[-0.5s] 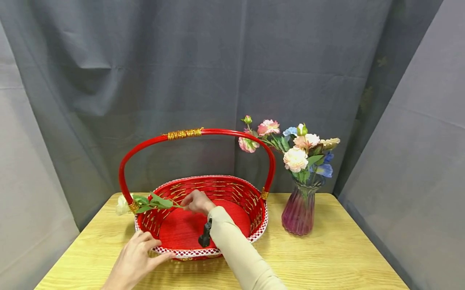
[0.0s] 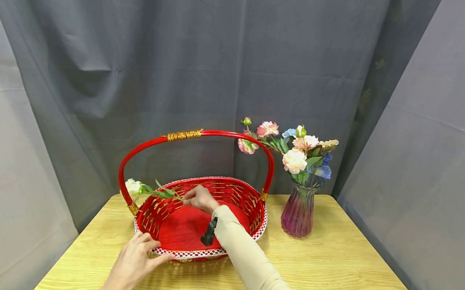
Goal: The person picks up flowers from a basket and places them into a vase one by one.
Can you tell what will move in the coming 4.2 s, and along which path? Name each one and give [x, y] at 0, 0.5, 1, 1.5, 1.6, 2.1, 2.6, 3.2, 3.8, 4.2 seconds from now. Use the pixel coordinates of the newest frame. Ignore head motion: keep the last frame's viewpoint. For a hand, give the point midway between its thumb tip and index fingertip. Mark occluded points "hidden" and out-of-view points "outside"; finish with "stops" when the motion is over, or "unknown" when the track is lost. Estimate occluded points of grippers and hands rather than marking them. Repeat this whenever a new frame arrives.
white rose with leafy stem: [171, 195] [181, 180] [189, 175] [197, 176] [200, 177] [220, 183] [235, 184] [257, 161] [268, 144] [269, 132]
right hand: [192, 200] [202, 188] [210, 184] [217, 184] [220, 185] [238, 192] [250, 194] [272, 175] [281, 156] [282, 145]

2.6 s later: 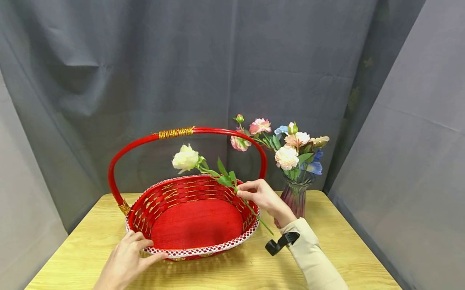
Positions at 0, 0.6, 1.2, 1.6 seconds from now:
white rose with leafy stem: [227, 181] [250, 157] [260, 141] [261, 129]
right hand: [243, 191] [264, 171] [273, 153] [275, 142]

